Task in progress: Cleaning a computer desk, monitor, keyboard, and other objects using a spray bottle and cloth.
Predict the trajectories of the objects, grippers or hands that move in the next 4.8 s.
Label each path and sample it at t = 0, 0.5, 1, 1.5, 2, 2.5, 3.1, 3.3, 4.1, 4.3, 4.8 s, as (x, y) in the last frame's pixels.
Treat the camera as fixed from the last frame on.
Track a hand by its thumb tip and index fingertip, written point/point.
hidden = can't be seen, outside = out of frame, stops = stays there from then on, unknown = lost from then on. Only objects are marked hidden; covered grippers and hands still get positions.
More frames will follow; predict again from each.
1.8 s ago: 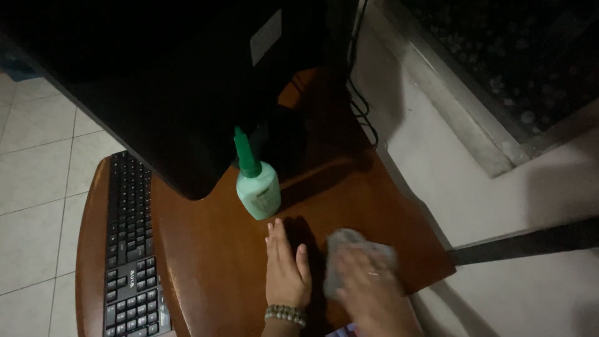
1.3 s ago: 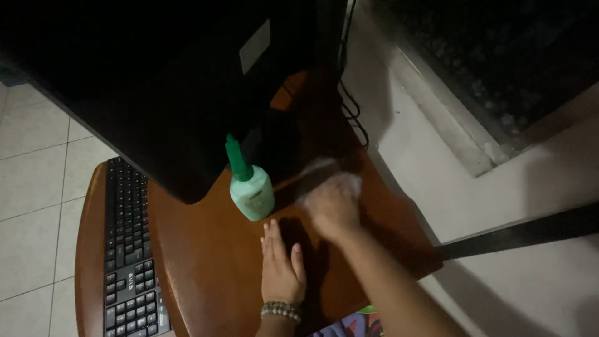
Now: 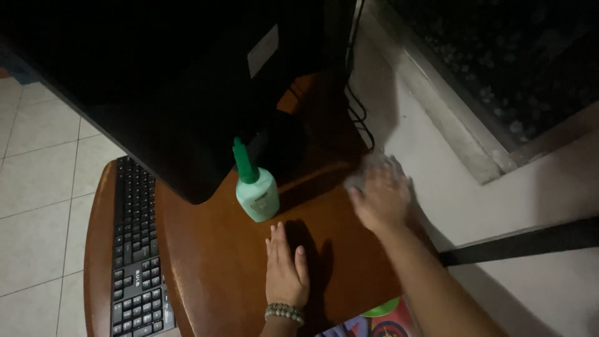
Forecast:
gray cleaning cloth: (378, 180) (374, 256) (329, 215) (393, 193) (351, 271) (336, 206) (359, 258) (355, 258) (307, 312) (307, 328) outside
left hand: (299, 247)/(279, 224) (301, 244)/(281, 222) (302, 248)/(282, 225) (304, 246)/(284, 223) (302, 247)/(282, 224) (302, 248)/(281, 225) (307, 262)/(299, 240) (308, 298)/(305, 274) (260, 315)/(246, 292) (292, 328)/(278, 307) outside/(271, 325)
right hand: (353, 189)/(368, 170) (351, 288)/(350, 252) (316, 232)/(313, 208) (376, 203)/(386, 179) (336, 299)/(331, 266) (311, 224)/(323, 206) (346, 284)/(345, 251) (355, 275)/(354, 245) (317, 292)/(315, 288) (316, 299)/(312, 283) (314, 328)/(314, 284)

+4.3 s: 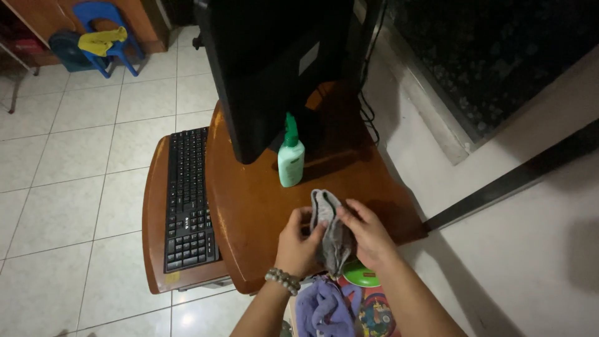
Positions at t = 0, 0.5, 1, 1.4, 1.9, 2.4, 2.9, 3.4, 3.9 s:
gray cleaning cloth: (332, 229) (333, 234) (326, 225) (324, 223) (318, 226) (312, 219) (309, 208) (315, 232) (315, 232)
left hand: (324, 224)/(314, 213) (308, 228)/(311, 217) (312, 217)/(308, 214) (305, 224)/(302, 215) (282, 222)/(279, 212) (273, 227)/(257, 219) (259, 223)/(269, 209) (273, 226)/(262, 226) (267, 223)/(257, 224)
right hand: (340, 211)/(337, 205) (338, 227)/(339, 202) (337, 228)/(331, 202) (341, 214)/(341, 205) (351, 231)/(350, 221) (363, 219)/(364, 212) (366, 205)/(363, 199) (357, 212)/(367, 205) (361, 215)/(366, 216)

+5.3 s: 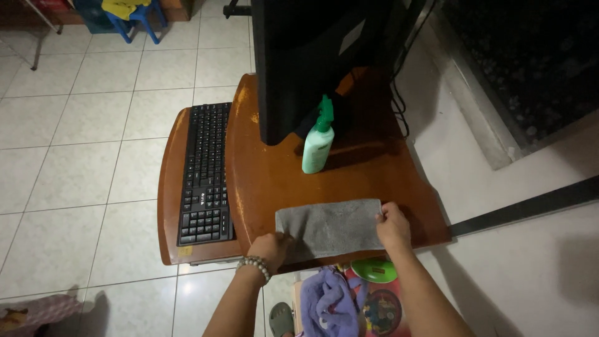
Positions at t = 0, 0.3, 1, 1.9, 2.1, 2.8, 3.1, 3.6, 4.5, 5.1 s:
gray cleaning cloth: (329, 229) (330, 229) (331, 229) (296, 223) (297, 219) (415, 197) (400, 202) (397, 204) (395, 202) (381, 191)
green spray bottle: (318, 141) (318, 141) (318, 141) (318, 141) (318, 141) (329, 131) (333, 129) (337, 220) (306, 265) (268, 275)
left hand: (291, 239)/(286, 243) (285, 241)/(278, 244) (335, 231)/(324, 205) (260, 226)/(257, 214) (276, 224)/(275, 206) (331, 140)/(310, 115) (342, 127)/(318, 107) (353, 181)/(329, 171) (306, 212)/(288, 215) (276, 228)/(256, 221)
right hand: (378, 214)/(384, 210) (386, 213)/(386, 211) (341, 227)/(339, 205) (296, 216)/(295, 213) (294, 226)/(288, 203) (395, 197)/(414, 179) (380, 203)/(395, 184) (379, 207)/(394, 185) (377, 204)/(392, 184) (363, 186)/(383, 170)

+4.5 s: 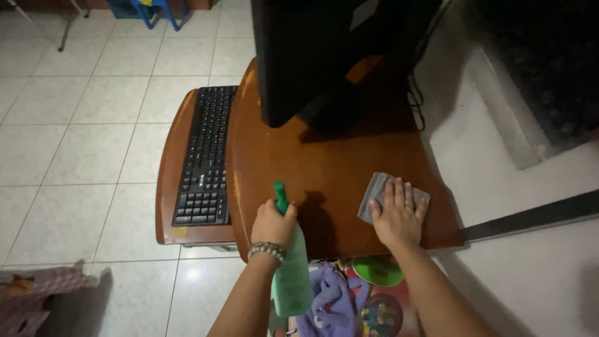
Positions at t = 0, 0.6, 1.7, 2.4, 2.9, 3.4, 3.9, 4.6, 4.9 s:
gray cleaning cloth: (393, 200) (380, 187) (400, 200) (396, 224) (276, 242) (377, 236) (276, 231) (380, 175) (267, 174)
green spray bottle: (289, 259) (255, 268) (239, 262) (228, 265) (219, 266) (210, 264) (211, 263) (217, 261) (215, 258)
left hand: (293, 204)/(276, 206) (261, 218)/(243, 209) (251, 218)/(242, 208) (247, 225)/(239, 205) (243, 226)/(241, 207) (237, 225)/(235, 204) (239, 219)/(238, 202) (240, 214)/(242, 204) (238, 212)/(241, 204)
right hand: (373, 201)/(392, 181) (360, 181)/(383, 166) (381, 200)/(409, 182) (383, 226)/(402, 202) (255, 259)/(269, 246) (365, 251)/(371, 230) (254, 247)/(268, 226) (360, 168)/(390, 155) (257, 186)/(264, 159)

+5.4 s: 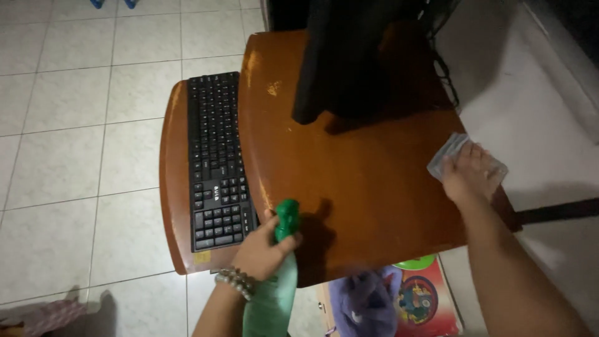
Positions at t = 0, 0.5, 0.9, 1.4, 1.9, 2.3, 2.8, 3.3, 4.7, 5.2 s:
gray cleaning cloth: (467, 164) (291, 175) (332, 248) (271, 142) (322, 263) (332, 240) (311, 187) (246, 140) (268, 128) (253, 128)
green spray bottle: (273, 281) (265, 278) (267, 286) (226, 300) (239, 309) (248, 296) (226, 229) (205, 217) (210, 215) (195, 219)
left hand: (296, 237)/(287, 222) (288, 237)/(279, 220) (290, 242)/(284, 220) (237, 262)/(231, 240) (257, 273)/(248, 251) (270, 244)/(256, 225) (242, 181)/(235, 173) (221, 174)/(216, 165) (232, 176)/(229, 162) (214, 176)/(206, 164)
right hand: (447, 157)/(471, 141) (274, 189)/(274, 160) (318, 266)/(323, 251) (249, 148)/(255, 119) (302, 280)/(305, 240) (310, 248)/(320, 212) (291, 195)/(301, 163) (225, 155)/(231, 120) (247, 134)/(257, 107) (233, 145)/(238, 105)

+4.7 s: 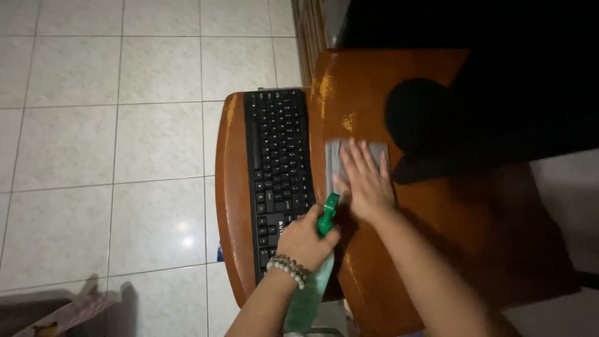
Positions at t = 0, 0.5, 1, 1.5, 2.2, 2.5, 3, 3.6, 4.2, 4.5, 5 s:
gray cleaning cloth: (358, 171) (344, 172) (362, 259) (336, 113) (342, 92) (368, 175) (445, 196) (508, 225) (411, 254) (503, 209) (485, 158)
green spray bottle: (312, 271) (292, 272) (298, 272) (293, 229) (287, 232) (306, 248) (343, 275) (360, 282) (364, 278) (375, 278) (388, 266)
left hand: (336, 232)/(322, 209) (312, 228)/(292, 206) (320, 231)/(307, 212) (315, 189)/(302, 173) (306, 193)/(290, 173) (331, 207)/(314, 183) (374, 242)/(359, 217) (393, 253)/(375, 220) (400, 247)/(386, 215) (413, 247)/(396, 216) (421, 240)/(402, 208)
right hand: (334, 176)/(345, 145) (321, 187)/(328, 144) (336, 278)/(346, 237) (309, 121)/(329, 87) (316, 94)/(337, 67) (348, 190)/(363, 158) (419, 191)/(448, 173) (477, 217)/(507, 197) (397, 273)/(402, 260) (477, 202)/(505, 183) (469, 154)/(474, 148)

